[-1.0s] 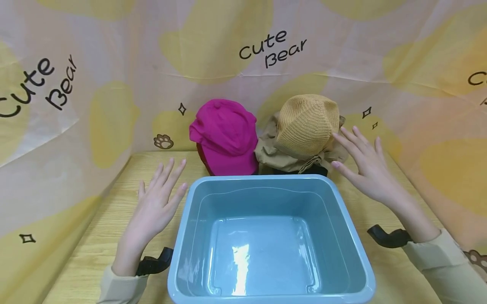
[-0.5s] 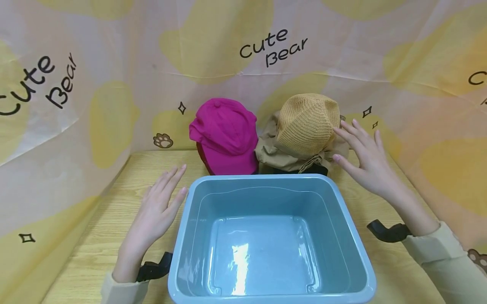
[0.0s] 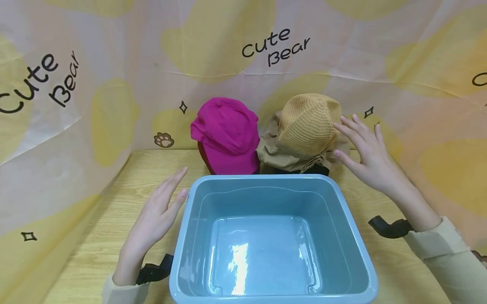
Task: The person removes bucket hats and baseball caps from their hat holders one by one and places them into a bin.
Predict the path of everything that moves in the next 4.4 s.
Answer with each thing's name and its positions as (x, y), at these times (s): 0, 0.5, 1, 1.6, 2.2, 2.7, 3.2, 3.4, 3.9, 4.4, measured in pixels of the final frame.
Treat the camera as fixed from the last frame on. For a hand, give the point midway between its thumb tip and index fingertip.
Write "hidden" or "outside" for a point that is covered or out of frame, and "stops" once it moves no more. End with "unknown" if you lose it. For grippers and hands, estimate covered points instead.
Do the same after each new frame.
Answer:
left hand: (184, 180) (187, 184) (186, 185) (189, 189) (191, 192) (191, 194) (190, 197) (189, 199) stops
right hand: (331, 138) (329, 129) (331, 119) (327, 110) (325, 105) (321, 101) stops

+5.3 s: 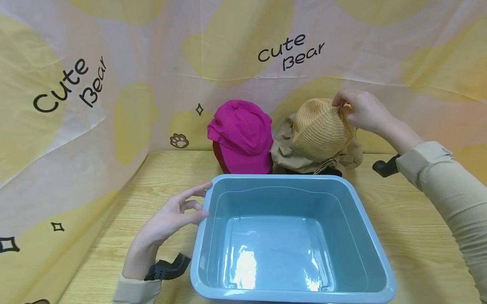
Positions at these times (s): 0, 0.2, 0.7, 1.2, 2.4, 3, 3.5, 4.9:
tan woven bucket hat with bow: (319, 137) (319, 137) (319, 136) (323, 129) (330, 123) (327, 122) (318, 128) hidden
right hand: (337, 107) (338, 106) (339, 103) (343, 93) (356, 76) (359, 76) (354, 79) unknown

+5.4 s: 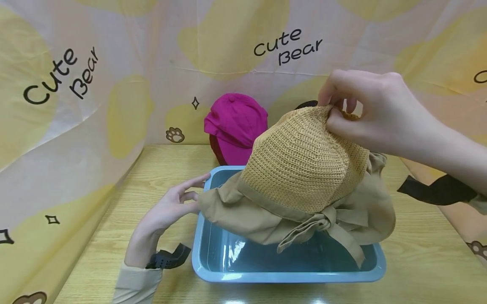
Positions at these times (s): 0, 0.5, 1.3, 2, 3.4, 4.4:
tan woven bucket hat with bow: (301, 177) (306, 197) (317, 222) (301, 236) (295, 235) (284, 242)
right hand: (328, 111) (328, 126) (329, 137) (304, 164) (282, 185) (291, 241)

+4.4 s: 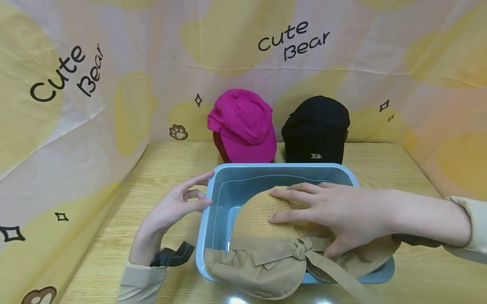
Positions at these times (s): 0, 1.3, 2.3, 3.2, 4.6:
tan woven bucket hat with bow: (285, 240) (288, 239) (285, 239) (284, 234) (292, 232)
right hand: (292, 239) (279, 238) (279, 235) (291, 230) (295, 188)

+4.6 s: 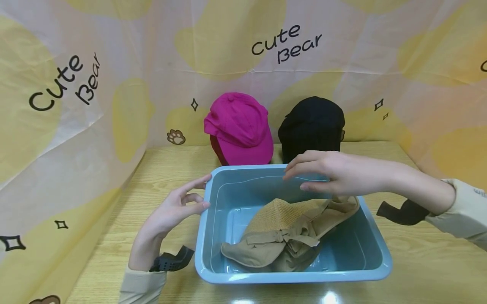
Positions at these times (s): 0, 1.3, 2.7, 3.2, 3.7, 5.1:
right hand: (290, 187) (304, 148) (306, 126) (309, 122) stops

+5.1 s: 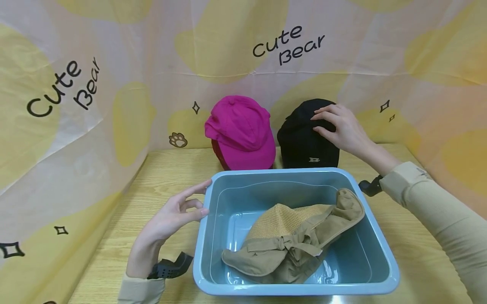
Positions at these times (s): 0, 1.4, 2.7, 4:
black baseball cap: (307, 135) (315, 129) (324, 124) (329, 122)
right hand: (311, 124) (329, 103) (341, 90) (355, 79)

